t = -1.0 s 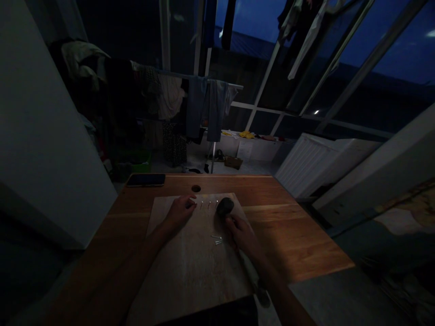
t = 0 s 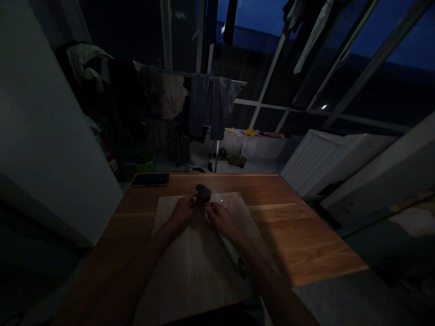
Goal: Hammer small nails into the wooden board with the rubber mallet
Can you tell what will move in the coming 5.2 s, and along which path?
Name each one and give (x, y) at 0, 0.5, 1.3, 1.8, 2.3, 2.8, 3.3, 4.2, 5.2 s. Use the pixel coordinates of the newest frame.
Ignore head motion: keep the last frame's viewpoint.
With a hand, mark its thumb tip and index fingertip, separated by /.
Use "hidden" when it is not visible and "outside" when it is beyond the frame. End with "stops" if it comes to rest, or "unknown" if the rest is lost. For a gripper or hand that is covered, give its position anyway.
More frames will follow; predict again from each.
rubber mallet with black head and pale handle: (219, 225) (219, 225) (243, 248) (243, 248) (243, 247) (213, 226) (215, 229) (244, 249) (246, 248)
left hand: (198, 206)/(202, 196) (199, 206)/(202, 197) (223, 242)/(226, 242) (190, 203)/(192, 198) (191, 206)/(194, 205) (191, 206)/(192, 199) (190, 206)/(193, 197) (221, 248)/(219, 250) (184, 206)/(188, 204)
right hand: (205, 207)/(203, 211) (205, 207)/(204, 211) (231, 222)/(226, 224) (231, 222)/(227, 222) (231, 222)/(226, 223) (197, 207)/(196, 210) (202, 207)/(199, 211) (232, 222)/(228, 225) (233, 222)/(229, 225)

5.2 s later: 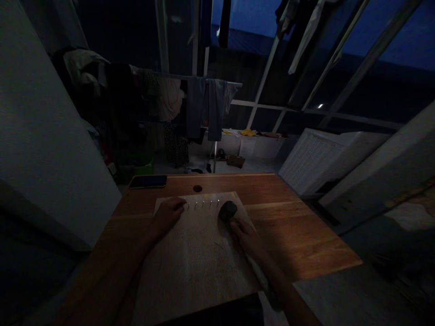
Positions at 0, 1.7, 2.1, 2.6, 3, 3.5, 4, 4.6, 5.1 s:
rubber mallet with black head and pale handle: (244, 247) (242, 253) (245, 256) (246, 255) (229, 248) (203, 228) (195, 228) (214, 244) (225, 260)
right hand: (231, 221)/(227, 224) (229, 228)/(225, 230) (231, 230)/(226, 230) (232, 229)/(227, 230) (214, 222)/(211, 225) (187, 205)/(188, 211) (182, 209)/(180, 212) (213, 208)/(208, 213) (231, 248)/(227, 240)

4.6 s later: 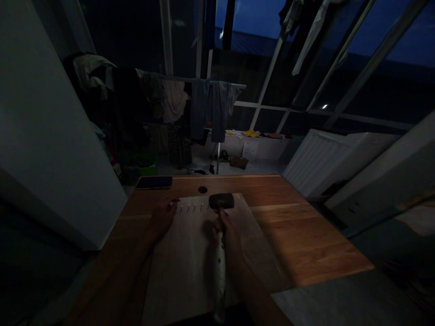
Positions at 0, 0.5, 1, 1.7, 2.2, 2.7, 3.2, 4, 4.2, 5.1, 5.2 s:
rubber mallet with black head and pale handle: (220, 244) (232, 261) (225, 257) (225, 257) (225, 257) (257, 258) (264, 246) stops
pale wooden board: (206, 251) (206, 251) (207, 250) (290, 235) (268, 237) (234, 249) (231, 247) stops
small metal nail: (232, 205) (232, 205) (232, 205) (232, 205) (232, 205) (232, 205) (232, 205) (247, 203) hidden hidden hidden
small metal nail: (216, 205) (216, 205) (216, 205) (216, 205) (216, 205) (216, 205) (216, 205) (216, 205) (216, 205) (230, 204) (232, 204)
small metal nail: (201, 206) (201, 206) (201, 206) (201, 206) (201, 206) (201, 206) (201, 206) (201, 206) (201, 206) (222, 207) hidden
small metal nail: (194, 207) (194, 207) (194, 207) (194, 207) (194, 207) (194, 207) (194, 207) (214, 207) hidden hidden hidden
small metal nail: (181, 209) (181, 209) (181, 209) (181, 209) (181, 209) (181, 209) (204, 209) hidden hidden hidden hidden
left hand: (177, 203)/(180, 201) (171, 210)/(170, 206) (171, 231)/(171, 223) (259, 243)/(259, 235) (233, 234)/(231, 227) (194, 231)/(194, 226) (207, 210)/(204, 202) (217, 200)/(212, 201) (218, 199)/(213, 202) (224, 199)/(221, 204) (225, 199)/(221, 204)
right hand: (220, 209)/(214, 214) (238, 249)/(233, 241) (247, 254)/(241, 242) (346, 249)/(348, 246) (337, 261)/(331, 254) (274, 265)/(253, 249) (270, 246)/(254, 236) (243, 194)/(241, 197) (245, 189)/(241, 196) (234, 190)/(235, 201) (227, 193)/(231, 204)

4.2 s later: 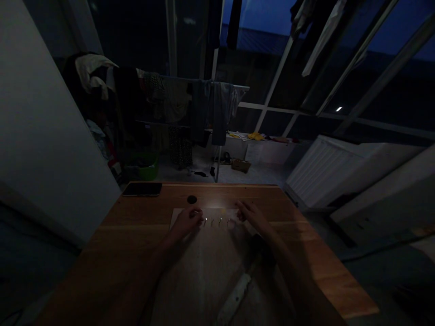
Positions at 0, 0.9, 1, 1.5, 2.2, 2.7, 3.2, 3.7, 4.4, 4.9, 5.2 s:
rubber mallet with black head and pale handle: (248, 274) (248, 274) (248, 274) (248, 274) (248, 274) (248, 274) (248, 274) (248, 274) (239, 286) (273, 279) (268, 277)
pale wooden board: (213, 265) (213, 265) (213, 265) (213, 265) (213, 265) (216, 266) (156, 260) (191, 267) (211, 269) stops
left hand: (205, 213)/(202, 214) (212, 213)/(210, 217) (214, 212)/(210, 217) (204, 227)/(208, 230) (194, 233)/(201, 226) (176, 260)/(182, 252) (113, 254)/(118, 247) (147, 261)/(152, 249) (226, 270)/(227, 243) (230, 256)/(235, 253) (240, 258)/(239, 258)
right hand: (235, 203)/(233, 209) (224, 203)/(225, 214) (217, 206)/(220, 217) (217, 221)/(213, 221) (242, 232)/(237, 229) (277, 269)/(272, 258) (218, 273)/(216, 250) (255, 275)/(250, 264) (239, 274)/(235, 272) (264, 276)/(273, 258) (260, 274)/(265, 255)

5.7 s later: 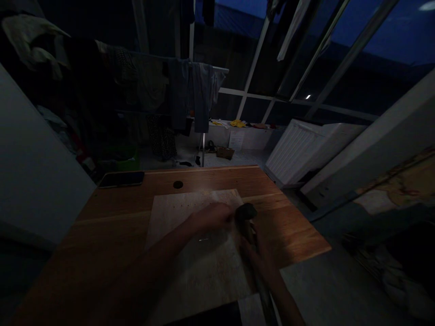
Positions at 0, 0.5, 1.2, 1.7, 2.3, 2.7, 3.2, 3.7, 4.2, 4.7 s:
rubber mallet with black head and pale handle: (255, 249) (253, 249) (253, 250) (254, 248) (254, 221) (253, 221) (252, 220) (252, 222) (249, 224) (249, 227)
left hand: (228, 223)/(229, 223) (224, 200)/(227, 199) (227, 203)/(229, 200) (226, 201)/(229, 196) stops
right hand: (243, 237)/(245, 223) (244, 236)/(243, 227) (244, 231)/(240, 224) (243, 228)/(240, 221) (242, 198)/(238, 198) (240, 201)/(237, 198) (238, 200)/(237, 196) (239, 202)/(237, 198) (237, 204)/(235, 198) (237, 205)/(235, 201)

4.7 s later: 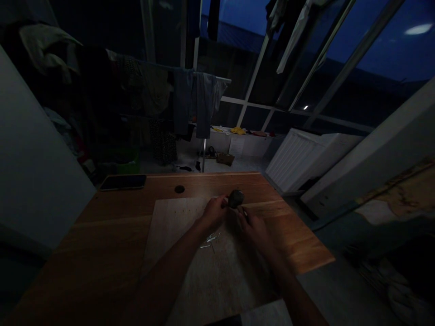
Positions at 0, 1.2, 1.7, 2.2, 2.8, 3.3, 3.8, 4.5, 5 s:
rubber mallet with black head and pale handle: (252, 235) (256, 229) (261, 241) (257, 254) (255, 253) (255, 253) (257, 253) (258, 250) (245, 232)
left hand: (227, 208)/(232, 200) (227, 208)/(232, 200) (228, 208)/(232, 200) (225, 205)/(228, 200) (218, 240)/(216, 238) (223, 205)/(222, 204) (222, 205)/(223, 205) (219, 207)/(222, 205) (220, 208)/(223, 200)
right hand: (240, 212)/(237, 208) (242, 209)/(241, 205) (248, 217)/(244, 214) (245, 227)/(241, 224) (245, 227)/(239, 223) (245, 227)/(240, 223) (246, 227)/(241, 223) (246, 224)/(241, 222) (231, 210)/(227, 206)

